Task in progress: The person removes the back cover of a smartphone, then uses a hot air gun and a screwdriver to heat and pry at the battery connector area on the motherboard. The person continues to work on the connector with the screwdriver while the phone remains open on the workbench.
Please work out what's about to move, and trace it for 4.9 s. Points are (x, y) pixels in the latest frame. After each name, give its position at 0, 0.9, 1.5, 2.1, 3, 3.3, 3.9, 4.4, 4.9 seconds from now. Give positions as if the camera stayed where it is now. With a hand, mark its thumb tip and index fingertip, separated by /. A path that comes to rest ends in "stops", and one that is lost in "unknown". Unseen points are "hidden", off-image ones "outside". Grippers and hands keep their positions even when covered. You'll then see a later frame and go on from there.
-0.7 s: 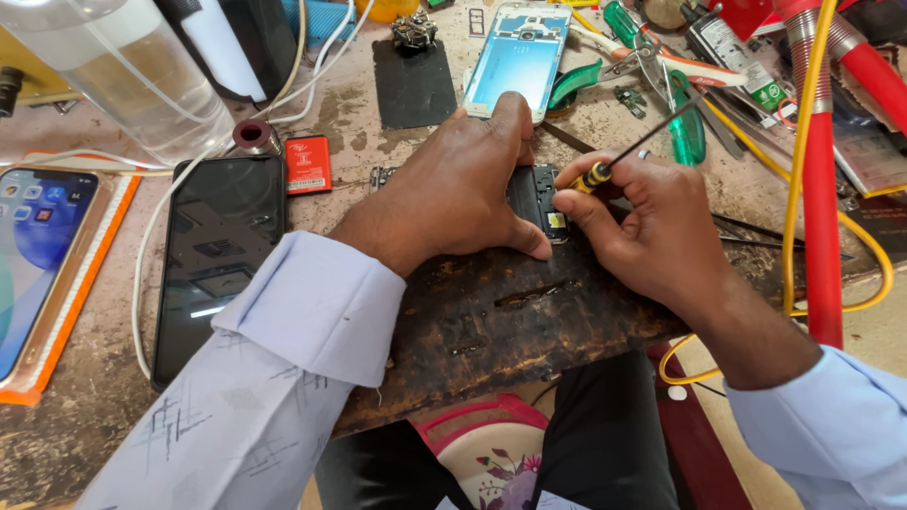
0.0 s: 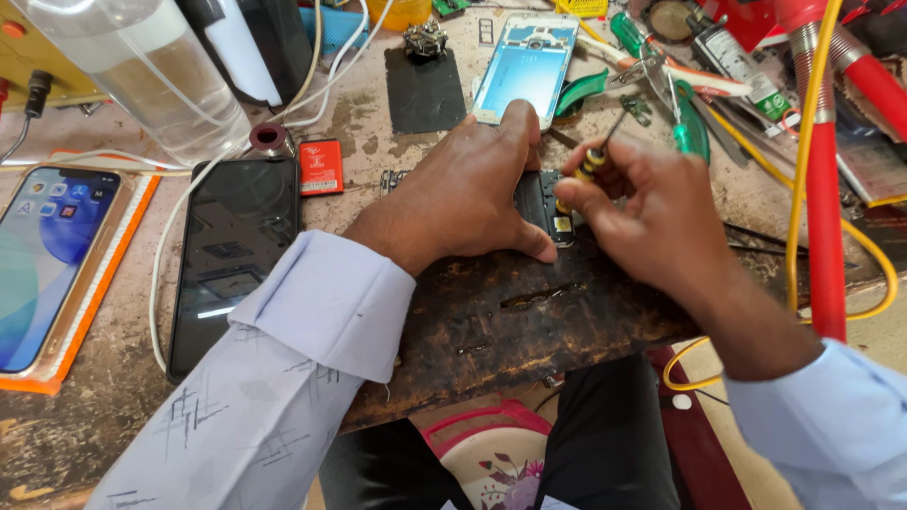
yellow and black screwdriver: (595, 157) (602, 160) (611, 168) (594, 185) (625, 165) (618, 175) (605, 182) (590, 158) (598, 171)
right hand: (562, 185)/(573, 168) (565, 182)/(576, 166) (575, 192)/(586, 177) (568, 203)/(575, 181) (585, 183)/(587, 166) (581, 199)/(591, 178) (570, 204)/(580, 185) (560, 196)/(568, 181) (561, 197)/(574, 176)

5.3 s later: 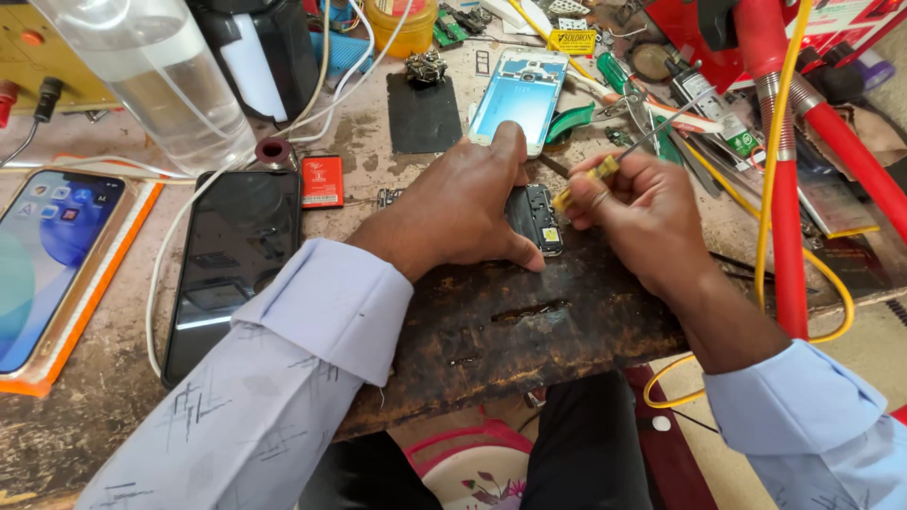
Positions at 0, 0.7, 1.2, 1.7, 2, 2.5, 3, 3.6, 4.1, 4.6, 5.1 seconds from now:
yellow and black screwdriver: (607, 169) (611, 171) (592, 171) (593, 172) (574, 189) (614, 165) (608, 175) (674, 154) (604, 177) (605, 176) (586, 193)
left hand: (538, 268)/(514, 160) (541, 268)/(514, 165) (540, 265)/(514, 162) (538, 266)/(510, 161) (539, 267)/(512, 163) (541, 266)/(513, 163) (542, 267)/(517, 165) (547, 254)/(567, 208) (543, 266)/(525, 159) stops
right hand: (569, 181)/(568, 175) (569, 184)/(567, 178) (551, 191)/(561, 182) (557, 189)/(561, 188) (552, 206)/(562, 198) (566, 187)/(568, 184) (567, 194)/(573, 193) (638, 155)/(635, 155) (574, 188)/(583, 179) (572, 189)/(581, 182) (553, 210)/(569, 190)

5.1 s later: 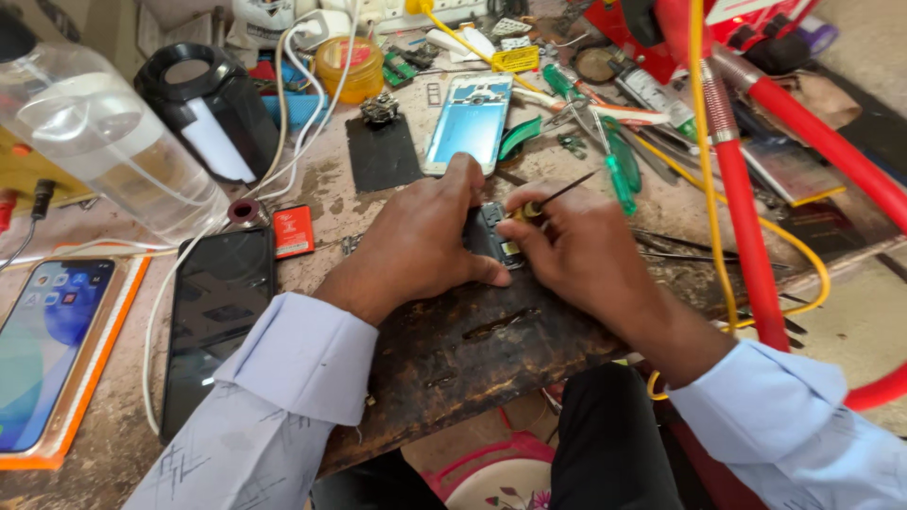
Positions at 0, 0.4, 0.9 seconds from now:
yellow and black screwdriver: (531, 210) (735, 162) hidden
left hand: (505, 284)/(474, 189) (502, 281)/(517, 233) (512, 284)/(509, 172)
right hand: (503, 230)/(515, 209) (682, 165)/(706, 127) (595, 215)/(616, 202)

